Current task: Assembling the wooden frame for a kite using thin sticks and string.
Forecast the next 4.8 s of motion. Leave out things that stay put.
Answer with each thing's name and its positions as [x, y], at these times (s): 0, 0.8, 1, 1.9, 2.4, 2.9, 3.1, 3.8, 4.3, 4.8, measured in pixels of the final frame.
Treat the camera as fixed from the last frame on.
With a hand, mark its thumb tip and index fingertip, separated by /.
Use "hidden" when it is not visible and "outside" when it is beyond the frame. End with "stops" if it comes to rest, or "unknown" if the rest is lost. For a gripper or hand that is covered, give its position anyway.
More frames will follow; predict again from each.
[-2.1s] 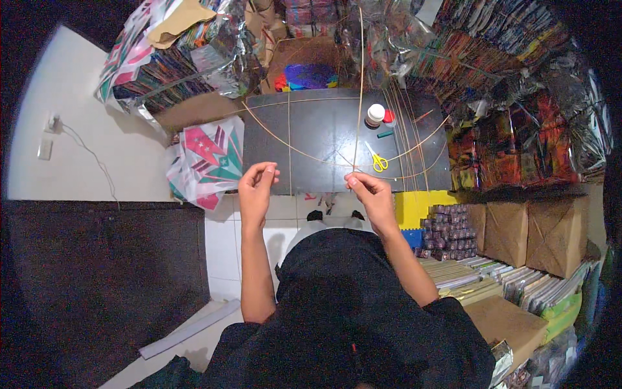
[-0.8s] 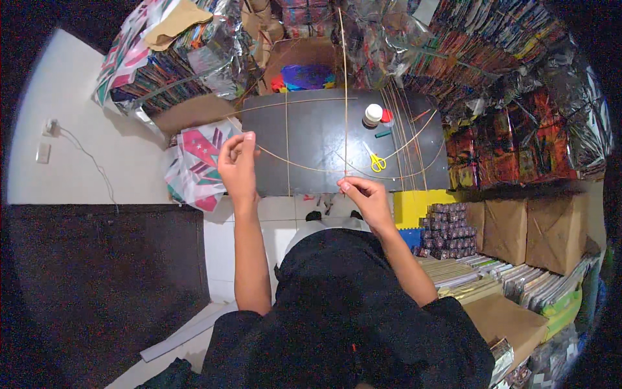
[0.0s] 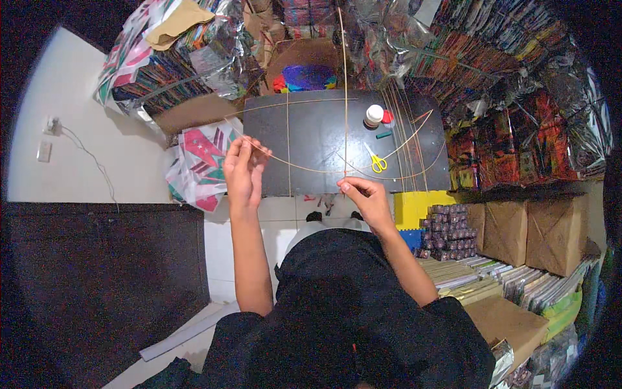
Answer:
crossed bamboo kite frame with string: [346, 146] [349, 144] [347, 144] [341, 146] [354, 138] [353, 140] [356, 140] [352, 141] [356, 145] [359, 144]
left hand: [246, 142]/[249, 140] [252, 149]/[246, 138] [257, 140]/[256, 132] [273, 130]/[277, 120] [258, 163]/[259, 156] [269, 165]/[273, 160] [266, 174]/[268, 171] [274, 152]/[276, 146] [296, 164]/[300, 160] [319, 176]/[323, 174]

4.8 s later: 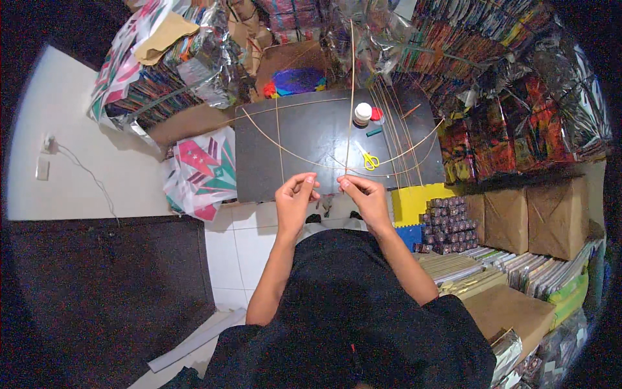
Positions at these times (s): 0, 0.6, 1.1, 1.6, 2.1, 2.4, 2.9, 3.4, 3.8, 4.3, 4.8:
left hand: [310, 178]/[315, 175] [325, 186]/[329, 183] [328, 191]/[334, 189] [329, 191]/[335, 189] [329, 190]/[334, 189] [327, 192]/[332, 189] [267, 151]/[262, 137] [261, 147]/[264, 145] [257, 147]/[261, 145] [270, 157]/[275, 156] [284, 166]/[289, 165]

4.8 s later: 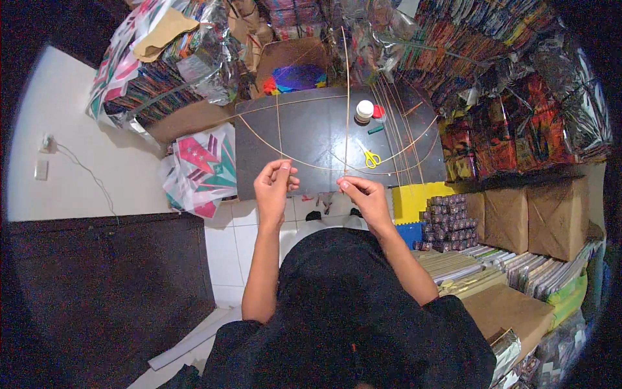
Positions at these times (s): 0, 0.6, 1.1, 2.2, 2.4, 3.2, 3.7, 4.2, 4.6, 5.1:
crossed bamboo kite frame with string: [347, 144] [349, 142] [350, 143] [352, 148] [368, 167] [367, 178] [369, 179] [331, 162] [303, 138] [304, 122]
left hand: [287, 165]/[292, 163] [326, 194]/[332, 195] [335, 201]/[340, 203] [320, 209]/[320, 208] [323, 220]/[323, 216] [322, 227]/[321, 229] [320, 231]/[319, 233] [306, 215]/[307, 214] [301, 199]/[304, 199] [304, 185]/[311, 184]
right hand: [343, 184]/[338, 182] [344, 181]/[339, 179] [344, 179]/[339, 177] [381, 167]/[379, 157] [380, 156]/[378, 145] [388, 154]/[387, 142] [392, 151]/[389, 144] [405, 158]/[388, 157] [376, 206]/[377, 211] [372, 215]/[376, 212]

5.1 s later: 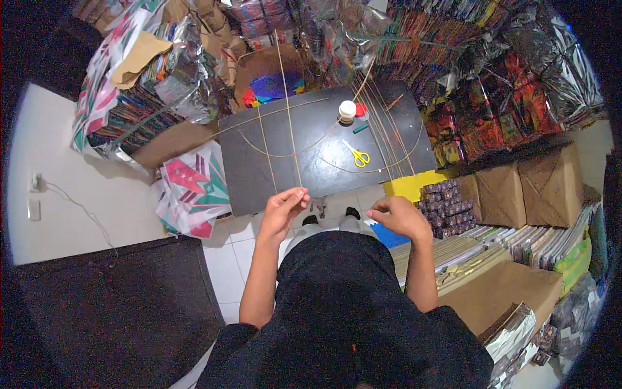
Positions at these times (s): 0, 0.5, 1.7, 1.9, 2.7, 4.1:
crossed bamboo kite frame with string: [291, 130] [317, 116] [335, 109] [333, 113] [317, 124] [259, 165]
left hand: [299, 193]/[305, 191] [331, 179]/[335, 177] [346, 168]/[346, 167] [345, 174]/[345, 171] [334, 192]/[333, 181] [298, 182]/[300, 177]
right hand: [370, 213]/[374, 210] [338, 177]/[336, 170] [347, 163]/[345, 163] [345, 166]/[344, 166] [334, 174]/[333, 178] [323, 195]/[322, 195]

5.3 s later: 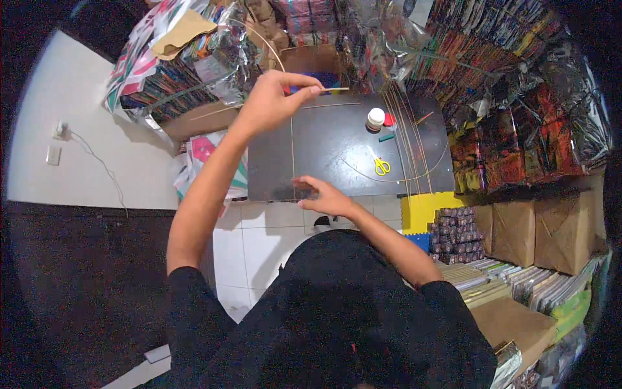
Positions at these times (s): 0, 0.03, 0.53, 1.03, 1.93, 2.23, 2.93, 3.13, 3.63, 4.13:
crossed bamboo kite frame with string: [272, 97] [272, 95] [261, 102] [268, 135] [277, 154] [277, 157] [302, 152] [308, 152] [308, 160] [312, 161]
left hand: [317, 93]/[317, 90] [315, 90]/[314, 88] [298, 90]/[298, 89] [304, 136]/[307, 131] [316, 158]/[318, 152] [316, 161]/[320, 156] [291, 143]/[292, 140] [254, 143]/[261, 143] [237, 136]/[237, 128] [242, 135]/[240, 127]
right hand: [300, 205]/[294, 180] [300, 205]/[294, 181] [297, 205]/[296, 207] [311, 204]/[313, 202] [340, 175]/[341, 171] [348, 168]/[350, 163] [364, 169]/[362, 170] [375, 172]/[371, 176] [378, 187]/[375, 191] [376, 189]/[373, 192]

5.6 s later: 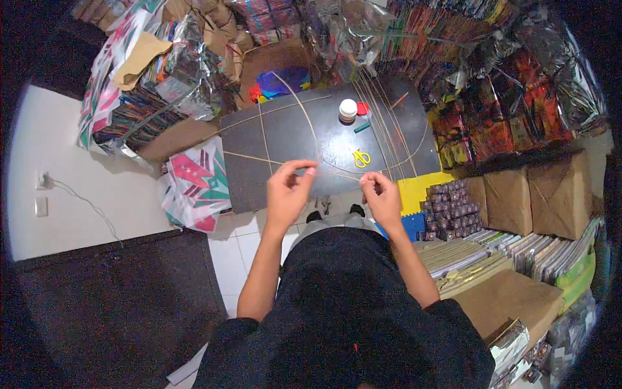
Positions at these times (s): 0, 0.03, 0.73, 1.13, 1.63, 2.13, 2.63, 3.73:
crossed bamboo kite frame with string: [292, 165] [290, 167] [283, 175] [282, 179] [277, 178] [274, 178] [269, 178] [266, 175]
left hand: [312, 173]/[312, 167] [318, 174]/[319, 165] [347, 184]/[344, 180] [348, 189]/[344, 188] [341, 190]/[338, 187] [338, 194]/[335, 191] [336, 192]/[335, 189] [331, 194]/[331, 187]
right hand: [362, 180]/[361, 182] [361, 180]/[360, 181] [355, 185]/[356, 183] [354, 185]/[354, 183] [353, 187]/[354, 185] [350, 192]/[352, 189] [350, 192]/[352, 189] [343, 193]/[345, 188]

